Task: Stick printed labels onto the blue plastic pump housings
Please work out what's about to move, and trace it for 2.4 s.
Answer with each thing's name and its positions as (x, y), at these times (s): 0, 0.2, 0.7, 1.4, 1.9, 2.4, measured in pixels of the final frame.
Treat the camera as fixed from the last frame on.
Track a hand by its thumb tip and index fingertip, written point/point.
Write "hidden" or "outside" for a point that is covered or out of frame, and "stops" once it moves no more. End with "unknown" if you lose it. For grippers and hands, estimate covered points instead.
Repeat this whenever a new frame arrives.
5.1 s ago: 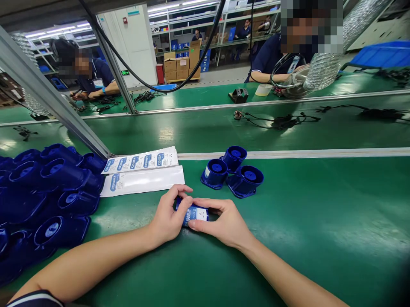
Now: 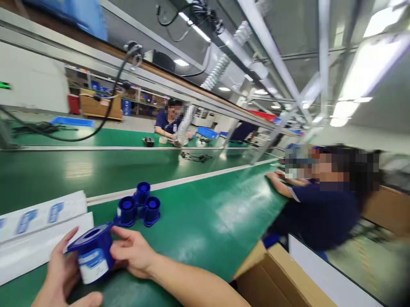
blue pump housing with label: (94, 253) (104, 251) (91, 260) (93, 259) (97, 258) (91, 263)
left hand: (100, 278)/(77, 230) (85, 265)/(91, 225) (113, 279)/(88, 233) (104, 276)/(94, 237) (84, 260)/(98, 231) (100, 266)/(97, 233)
right hand: (109, 259)/(107, 230) (115, 243)/(111, 225) (104, 258)/(104, 225) (102, 261)/(102, 229) (109, 254)/(106, 224) (99, 262)/(104, 228)

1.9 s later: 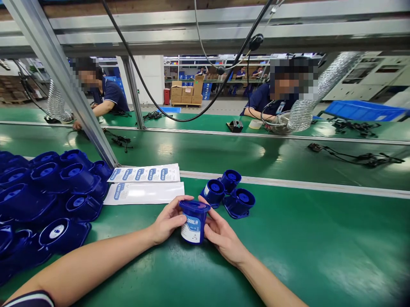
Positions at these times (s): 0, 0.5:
left hand: (187, 218)/(192, 200) (196, 229)/(190, 201)

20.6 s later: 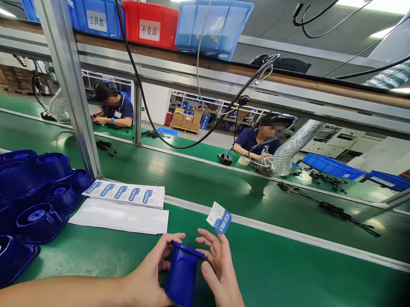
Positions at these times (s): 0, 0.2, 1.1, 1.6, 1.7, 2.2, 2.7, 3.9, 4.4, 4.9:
blue pump housing: (183, 273) (185, 277) (175, 252) (177, 283) (177, 285) (179, 287) (181, 261) (176, 256) (175, 257) (177, 260)
blue and white printed label: (219, 218) (218, 220) (215, 236) (205, 241) (203, 246) (201, 251) (225, 217) hidden hidden (209, 235)
left hand: outside/(183, 249) outside/(186, 253) (178, 288)/(175, 234) outside/(183, 257) outside/(182, 263) outside/(181, 264) (180, 304)/(179, 239) (181, 290)/(176, 233) (181, 293)/(175, 236) (181, 290)/(179, 240)
right hand: (207, 257)/(214, 229) (197, 258)/(208, 230) (207, 259)/(208, 245) (209, 242)/(208, 248) (207, 244)/(209, 255) (208, 244)/(205, 234) (231, 231)/(231, 225) unknown

